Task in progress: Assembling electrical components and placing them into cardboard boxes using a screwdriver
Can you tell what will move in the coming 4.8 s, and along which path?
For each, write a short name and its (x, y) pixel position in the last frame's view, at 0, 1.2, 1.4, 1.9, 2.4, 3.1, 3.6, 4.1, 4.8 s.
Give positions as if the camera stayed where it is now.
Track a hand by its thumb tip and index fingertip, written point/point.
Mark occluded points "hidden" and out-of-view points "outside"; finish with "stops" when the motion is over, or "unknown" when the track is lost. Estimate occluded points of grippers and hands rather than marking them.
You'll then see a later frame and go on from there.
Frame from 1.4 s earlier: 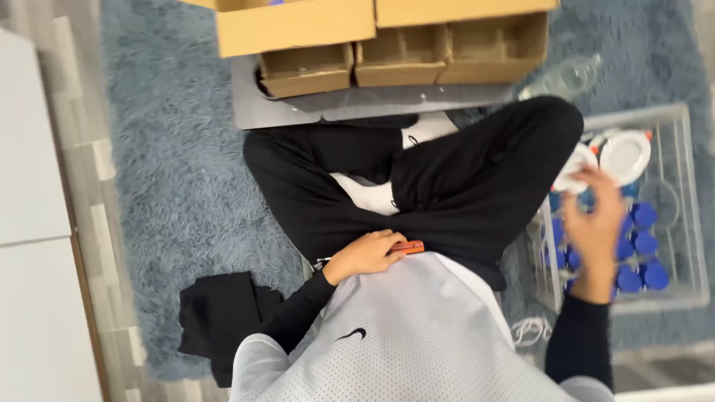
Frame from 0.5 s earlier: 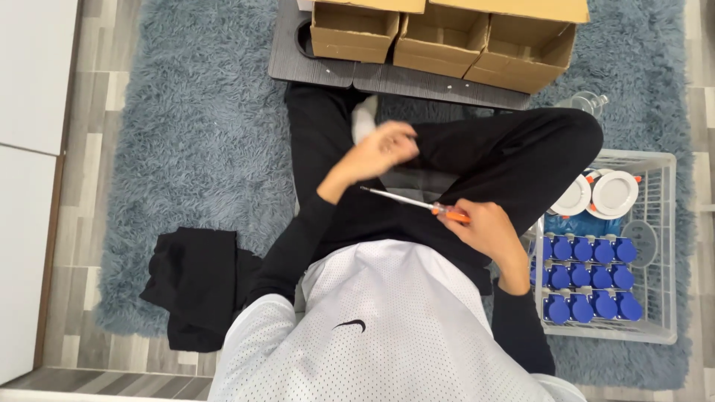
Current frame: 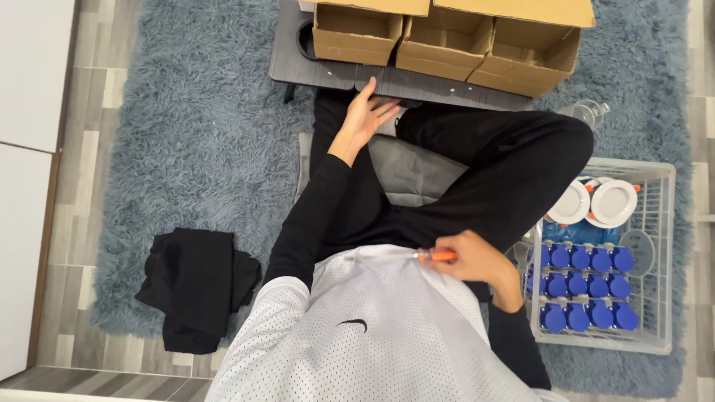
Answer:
orange-handled screwdriver: (418, 256) (400, 267) (394, 267) (392, 243) stops
gray lap table: (400, 76) (405, 108) (402, 139) (405, 149) stops
blue socket cover: (326, 50) (326, 50) (326, 50) (326, 50) hidden hidden (352, 32) (313, 232) (345, 222)
left hand: (375, 77)/(368, 91) (379, 110)/(365, 120) (375, 141)/(368, 143) (365, 169)/(369, 169) (363, 44)/(354, 28) (357, 62)/(337, 60) (372, 29)/(366, 28) (327, 236)/(328, 214) (366, 245)/(349, 206)
right hand: (429, 269)/(440, 262) (409, 276)/(426, 273) (402, 273)/(418, 265) (399, 249)/(419, 237) (396, 248)/(411, 242) (395, 241)/(410, 239) (436, 208)/(444, 204) (512, 63)/(537, 52) unknown

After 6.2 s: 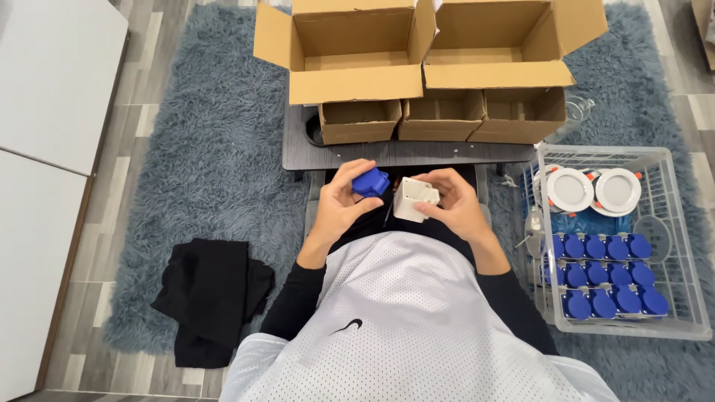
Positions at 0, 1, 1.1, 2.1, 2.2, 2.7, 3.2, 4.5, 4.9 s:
blue socket cover: (370, 182) (402, 196) (402, 197) (395, 194) (386, 194) (379, 183) (426, 150) stops
white socket base: (416, 199) (419, 197) (420, 197) (413, 195) (405, 193) (399, 180) (438, 157) (426, 161) (427, 162)
left hand: (381, 202)/(371, 161) (407, 213)/(404, 178) (406, 213)/(404, 178) (392, 194)/(393, 167) (387, 190)/(392, 168) (388, 177)/(390, 166) (437, 144)/(431, 133) stops
right hand: (413, 207)/(423, 177) (404, 219)/(412, 179) (403, 218)/(412, 178) (395, 211)/(405, 174) (387, 210)/(396, 175) (426, 108)/(436, 120) (414, 115)/(427, 133) (426, 114)/(435, 108) (438, 119)/(443, 118)

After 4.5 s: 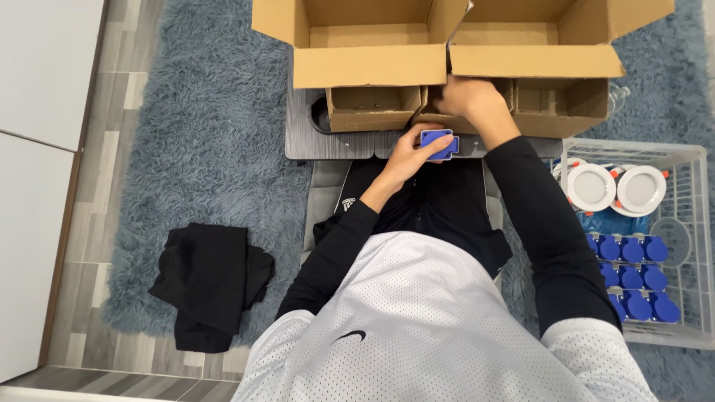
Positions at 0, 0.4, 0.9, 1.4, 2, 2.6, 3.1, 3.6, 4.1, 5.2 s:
blue socket cover: (438, 144) (439, 143) (438, 143) (439, 140) (426, 154) (396, 176) (386, 183) (385, 185) (386, 186) (407, 195)
white socket base: (440, 157) (441, 158) (440, 158) (442, 154) (444, 156) (417, 178) (408, 185) (406, 187) (404, 187) (409, 179)
small white cable gland: hidden hidden hidden hidden (480, 102) (441, 173) (431, 184) (424, 184) (417, 184) hidden
left hand: (449, 138)/(446, 128) (450, 137)/(444, 127) (453, 136)/(443, 125) (454, 134)/(444, 124) (434, 147)/(436, 141) (402, 165)/(414, 159) (389, 170)/(405, 163) (388, 171)/(401, 162) (389, 173)/(400, 163) (429, 201)/(416, 169)
right hand: (441, 100)/(452, 92) (453, 104)/(459, 103) (445, 115)/(466, 116) (438, 101)/(460, 104) (464, 106)/(468, 91) (434, 178)/(442, 162) (427, 186)/(430, 169) (426, 187)/(421, 170) (419, 190)/(417, 174) (432, 178)/(429, 187)

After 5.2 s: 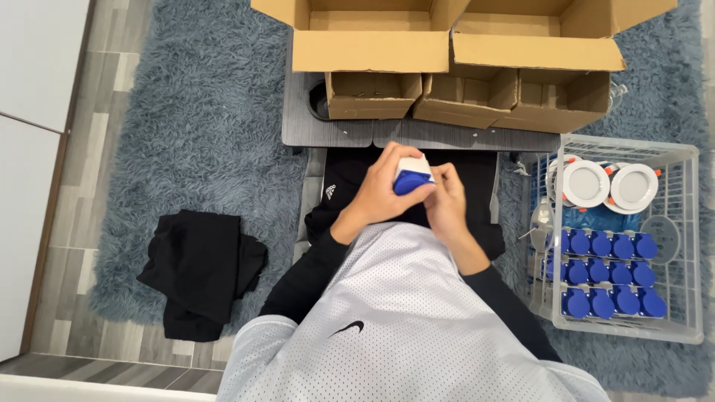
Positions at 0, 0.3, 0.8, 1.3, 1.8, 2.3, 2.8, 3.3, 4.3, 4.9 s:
orange-handled screwdriver: hidden hidden (400, 177) (401, 174) (407, 177) (425, 186) (401, 157) (442, 109) (424, 79) (404, 80)
blue socket cover: (411, 182) (410, 183) (397, 140) (407, 132) stops
white socket base: (413, 166) (412, 169) (390, 158) (392, 145) (396, 142) (402, 144) stops
left hand: (431, 190)/(420, 157) (429, 192)/(420, 160) (407, 165)/(397, 121) (413, 154)/(402, 117) (414, 151)/(396, 113) (426, 197)/(424, 172) (394, 149)/(406, 154) (413, 155)/(410, 131) (401, 136)/(400, 111) (355, 116)/(369, 102)
right hand: (434, 169)/(430, 178) (433, 166)/(421, 173) (395, 196)/(380, 182) (396, 197)/(381, 189) (413, 181)/(405, 178) (433, 171)/(430, 160) (431, 168)/(425, 143) (480, 97)/(500, 83) (422, 72)/(427, 43) (409, 75)/(414, 54)

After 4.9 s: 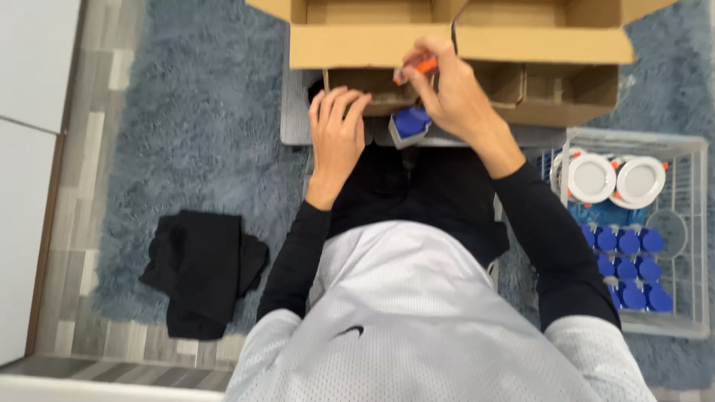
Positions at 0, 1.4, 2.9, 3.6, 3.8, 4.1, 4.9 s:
orange-handled screwdriver: (404, 74) (407, 73) (484, 119) (490, 120) (495, 110) (501, 101) (464, 87)
small metal screw: hidden hidden (365, 130) (372, 137) (382, 140) (404, 151) (421, 128)
left hand: (354, 111)/(368, 97) (346, 113)/(367, 102) (367, 139)/(364, 124) (366, 145)/(368, 136) (378, 146)/(380, 140) (409, 154)/(408, 133) (411, 142)/(402, 119)
right hand: (409, 69)/(415, 47) (423, 61)/(438, 46) (538, 105)/(561, 94) (544, 106)/(571, 88) (533, 99)/(585, 51) (528, 76)/(585, 27) (475, 65)/(483, 61)

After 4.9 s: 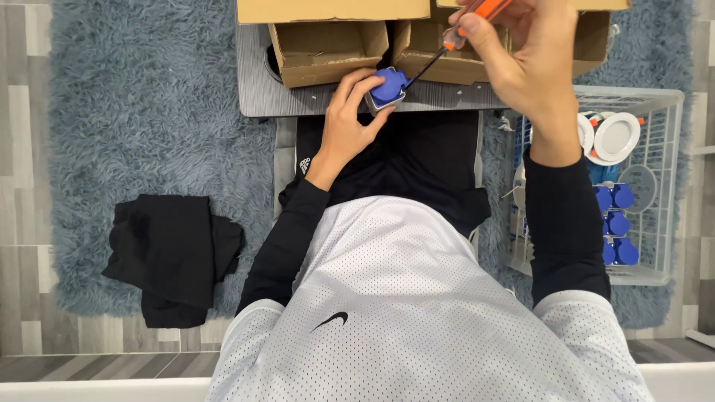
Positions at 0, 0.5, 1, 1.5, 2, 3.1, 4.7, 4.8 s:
orange-handled screwdriver: (452, 39) (435, 26) (434, 34) (431, 33) (430, 31) (428, 31) (429, 42) (430, 43)
right hand: (467, 10)/(475, 5) (423, 1)/outside (452, 22)/outside (404, 13)/outside (420, 10)/outside (403, 8)/outside (440, 30)/(437, 24) (439, 34)/(422, 5)

